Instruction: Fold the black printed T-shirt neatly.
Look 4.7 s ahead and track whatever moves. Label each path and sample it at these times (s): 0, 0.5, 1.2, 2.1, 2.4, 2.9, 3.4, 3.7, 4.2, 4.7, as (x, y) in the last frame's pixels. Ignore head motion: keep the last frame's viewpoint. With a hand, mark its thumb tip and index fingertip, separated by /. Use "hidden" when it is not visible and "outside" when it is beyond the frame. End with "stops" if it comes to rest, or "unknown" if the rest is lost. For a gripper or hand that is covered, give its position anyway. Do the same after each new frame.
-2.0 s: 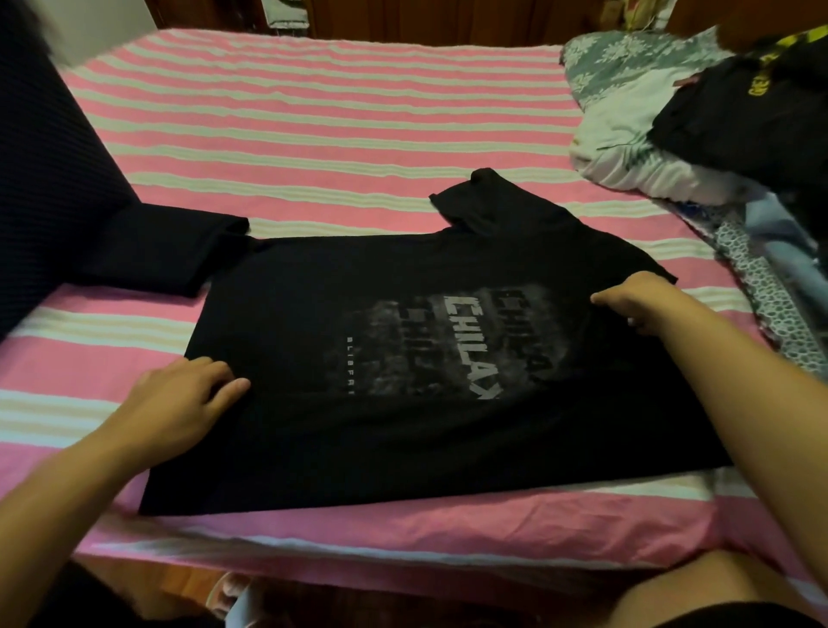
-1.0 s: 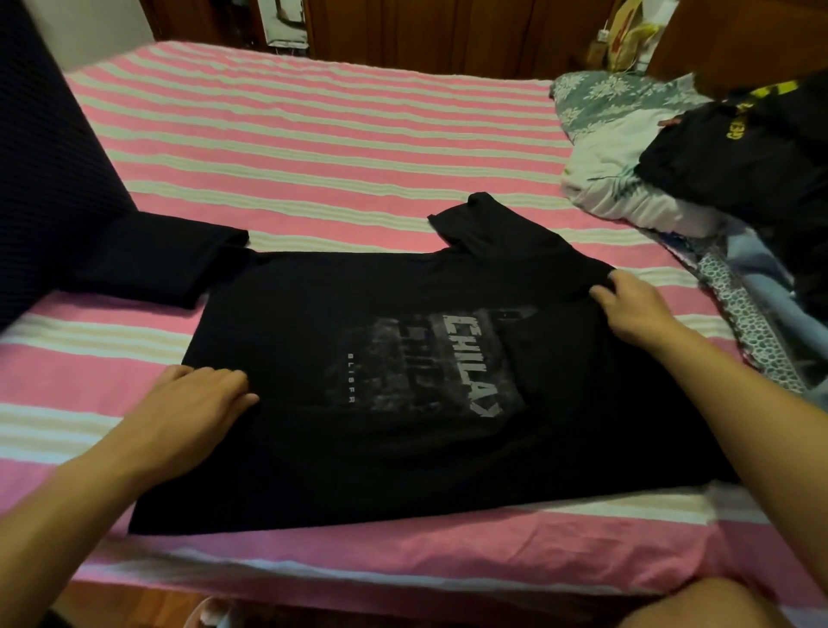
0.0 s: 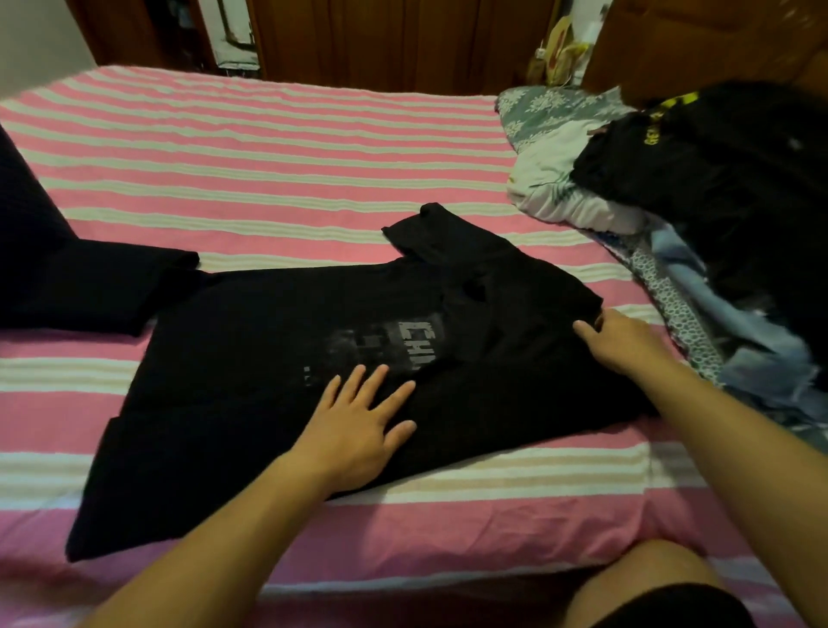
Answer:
black T-shirt with grey CHILAX print: (369, 369) (365, 368) (375, 375) (377, 375) (371, 373) (380, 389) (381, 405) (403, 386) (422, 387) (384, 393)
left hand: (416, 421)/(413, 377) (424, 360)/(413, 364) (403, 470)/(422, 456) (280, 381)/(259, 390) (318, 498)/(312, 462) (205, 532)/(250, 501) (400, 394)/(403, 387) (476, 313)/(459, 307) (459, 321)/(454, 319) (501, 393)/(517, 366)
right hand: (577, 328)/(599, 336) (634, 357)/(650, 371) (684, 375)/(676, 375) (583, 330)/(596, 335) (646, 377)/(689, 381) (725, 415)/(721, 383) (562, 339)/(571, 318) (532, 308)/(537, 301) (516, 299)/(530, 306) (640, 391)/(633, 368)

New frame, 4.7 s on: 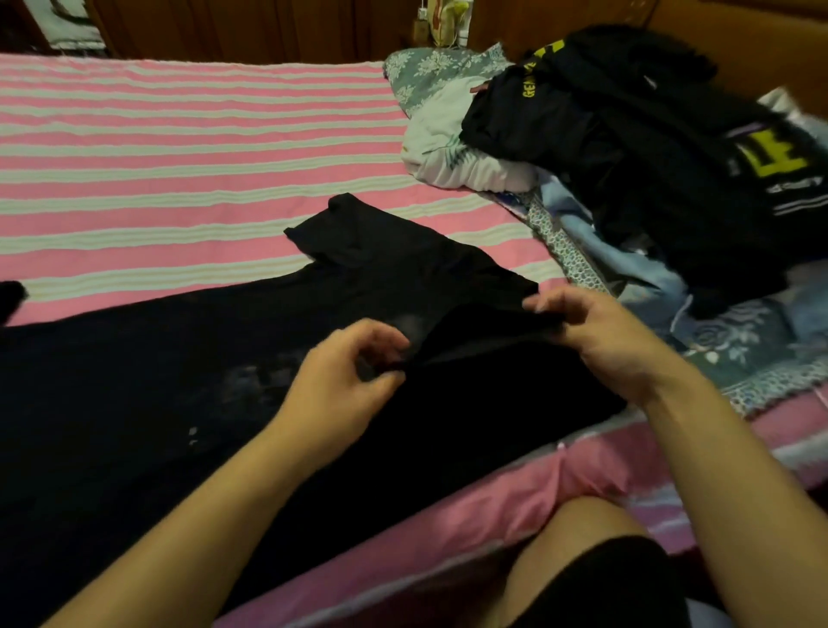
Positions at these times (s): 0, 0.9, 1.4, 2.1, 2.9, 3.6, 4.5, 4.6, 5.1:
black T-shirt with grey CHILAX print: (265, 414) (277, 413) (282, 405) (282, 418) (305, 395) (289, 347) (286, 420) (290, 420) (257, 420)
left hand: (399, 385)/(409, 353) (416, 435)/(415, 424) (381, 391)/(395, 378) (460, 451)/(460, 446) (256, 306)/(238, 278) (220, 297)/(216, 271) (77, 374)/(92, 347) (72, 373)/(82, 350) (7, 336)/(11, 321)
right hand: (542, 351)/(530, 331) (560, 392)/(561, 360) (518, 341)/(501, 320) (547, 379)/(554, 362) (410, 265)/(413, 261) (344, 179)/(345, 177) (470, 351)/(441, 322) (476, 351)/(446, 328) (504, 197)/(508, 195)

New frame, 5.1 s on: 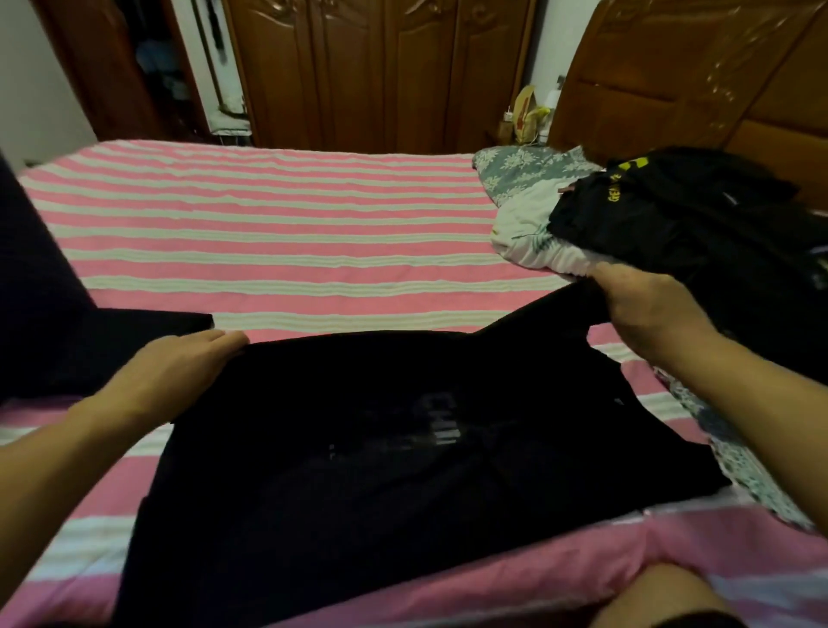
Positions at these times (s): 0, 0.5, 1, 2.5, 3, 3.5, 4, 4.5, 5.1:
black T-shirt with grey CHILAX print: (395, 447) (447, 523) (442, 510) (405, 486) (401, 492) (401, 498) (399, 491) (402, 493) (405, 495)
left hand: (238, 358)/(239, 348) (223, 548)/(197, 543) outside/(222, 593) (512, 480)/(521, 501) (558, 520)/(541, 491) (552, 523)/(543, 502) (501, 430)/(495, 427) (484, 432)/(484, 437) (552, 486)/(521, 433)
right hand: (602, 294)/(607, 293) (700, 416)/(705, 424) (676, 550)/(718, 564) (660, 461)/(672, 471) (661, 451)/(699, 474) (678, 473)/(707, 495) (607, 410)/(614, 416) (596, 405)/(604, 411) (562, 419)/(576, 391)

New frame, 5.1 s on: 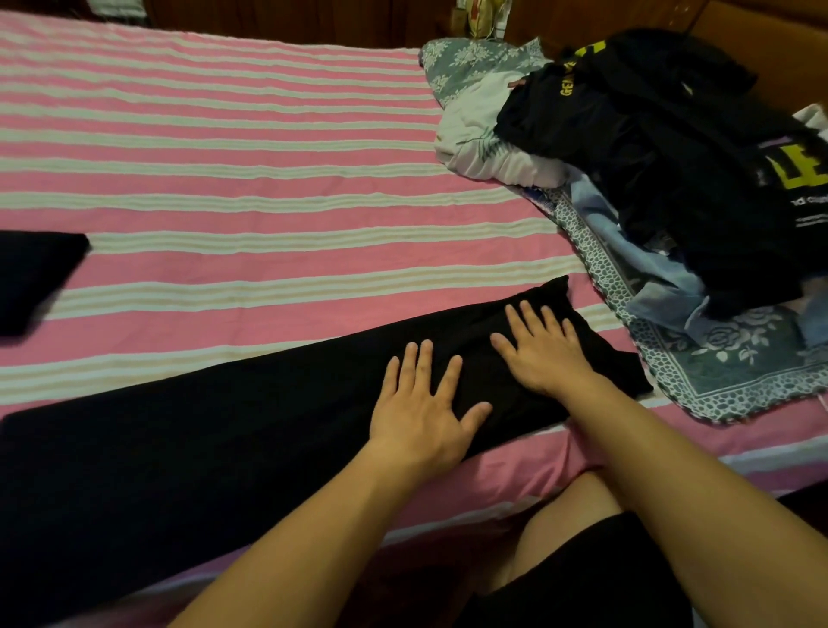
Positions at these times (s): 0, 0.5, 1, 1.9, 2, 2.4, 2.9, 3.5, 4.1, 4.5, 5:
black T-shirt with grey CHILAX print: (330, 421) (381, 410) (383, 409) (353, 410) (353, 411) (346, 409) (375, 403) (374, 403) (356, 408) (410, 397) (420, 394)
left hand: (479, 400)/(452, 349) (79, 490)/(30, 447) (19, 466)/(15, 503) outside outside outside outside (74, 420)/(76, 375) outside (294, 391)/(281, 381) (317, 418)/(305, 366)
right hand: (496, 333)/(513, 306) (314, 407)/(328, 357) (311, 397)/(328, 351) (352, 385)/(368, 342) (351, 384)/(365, 343) (352, 386)/(365, 344) (351, 386)/(364, 344) (349, 389)/(359, 345) (368, 353)/(387, 316) (413, 345)/(424, 316) (452, 346)/(467, 324)

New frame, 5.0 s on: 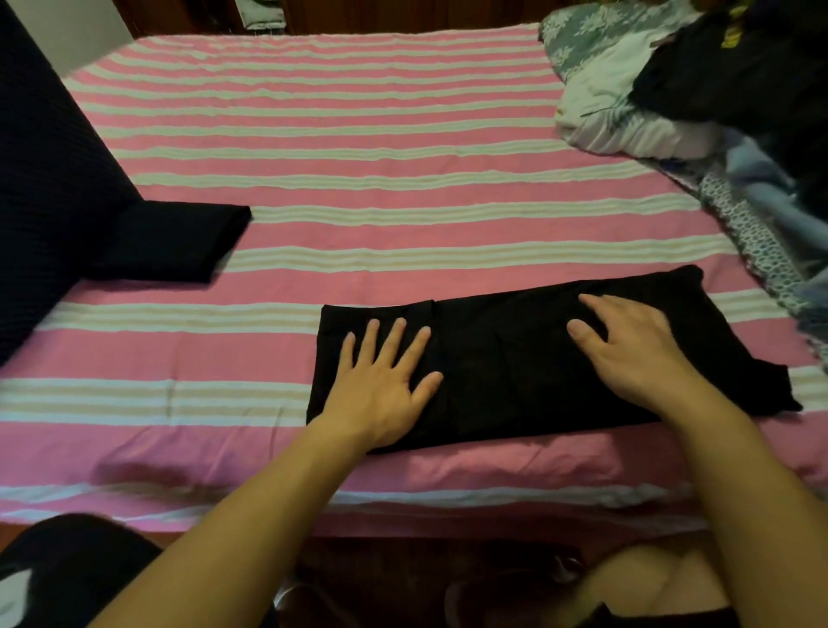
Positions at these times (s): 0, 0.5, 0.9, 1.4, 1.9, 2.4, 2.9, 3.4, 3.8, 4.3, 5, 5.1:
black T-shirt with grey CHILAX print: (537, 363) (505, 364) (468, 369) (464, 368) (462, 368) (455, 371) (488, 360) (545, 351) (545, 358) (429, 332) (319, 312) (265, 299)
left hand: (437, 372)/(426, 325) (435, 372)/(425, 325) (363, 347)/(366, 312) (387, 402)/(381, 355) (386, 401)/(381, 351) (381, 389)/(364, 347) (398, 309)/(400, 302) (480, 352)/(477, 318) (506, 360)/(481, 322) (366, 304)/(357, 288) (261, 324)/(272, 323) (205, 314)/(222, 303)
right hand: (577, 316)/(590, 299) (701, 343)/(715, 359) (540, 310)/(556, 275) (504, 306)/(516, 271) (472, 289)/(491, 308) (467, 370)/(459, 324) (589, 255)/(567, 274) (587, 320)/(586, 317) (555, 310)/(578, 278) (517, 343)/(546, 297) (379, 297)/(370, 298) (313, 285)/(313, 289)

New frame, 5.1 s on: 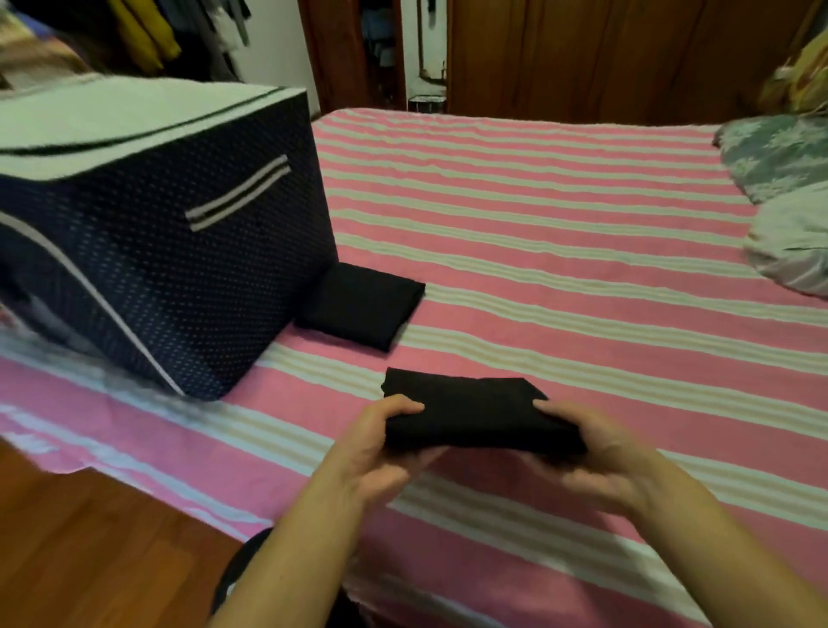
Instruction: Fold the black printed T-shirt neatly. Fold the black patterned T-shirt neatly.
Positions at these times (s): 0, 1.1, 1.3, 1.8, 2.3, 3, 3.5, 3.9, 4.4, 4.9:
black T-shirt with grey CHILAX print: (476, 412) (365, 299) (356, 291) stops
black T-shirt with yellow and purple graphic: outside outside outside outside outside outside outside outside outside (656, 416)
left hand: (420, 411)/(427, 398) (362, 305)/(353, 284) (378, 312)/(368, 299) (678, 488)/(675, 455) (704, 500)/(685, 455) (546, 449)/(563, 461) (638, 384)/(634, 371) (821, 248)/(807, 196) outside (370, 461)/(403, 433)
right hand: (523, 410)/(514, 407) (378, 307)/(390, 287) (424, 344)/(434, 321) outside outside (587, 587)/(607, 488) (624, 473)/(647, 345) outside outside outside

